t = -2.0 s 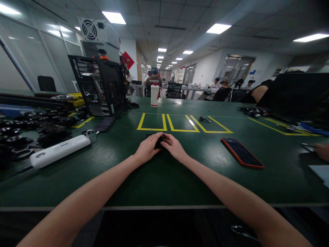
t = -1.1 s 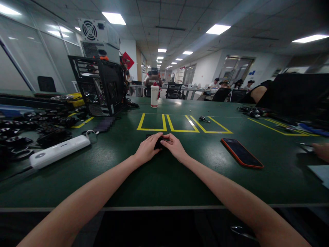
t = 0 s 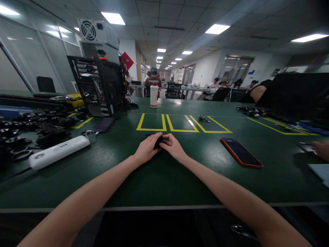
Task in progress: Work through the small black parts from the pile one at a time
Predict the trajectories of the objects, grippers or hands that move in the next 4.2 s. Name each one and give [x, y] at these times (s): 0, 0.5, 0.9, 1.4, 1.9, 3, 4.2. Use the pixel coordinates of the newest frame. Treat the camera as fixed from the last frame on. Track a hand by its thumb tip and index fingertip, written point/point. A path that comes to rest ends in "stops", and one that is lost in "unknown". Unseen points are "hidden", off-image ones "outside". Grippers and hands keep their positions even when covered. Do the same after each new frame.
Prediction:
left hand: [160, 149]/[163, 134] [160, 149]/[163, 134] [160, 149]/[163, 134] [158, 149]/[163, 134] [160, 148]/[163, 134] [160, 149]/[163, 134] [162, 141]/[156, 132]
right hand: [161, 144]/[161, 138] [161, 145]/[162, 137] [161, 145]/[161, 137] [162, 148]/[161, 137] [163, 144]/[162, 137] [164, 142]/[164, 133] [168, 143]/[169, 135]

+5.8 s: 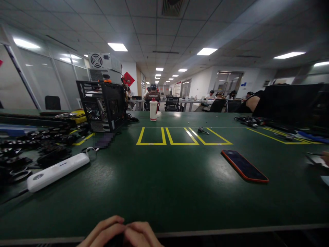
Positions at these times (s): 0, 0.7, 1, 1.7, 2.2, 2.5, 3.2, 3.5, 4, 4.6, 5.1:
small black plastic part: hidden hidden [87, 170] [163, 151] [160, 153] stops

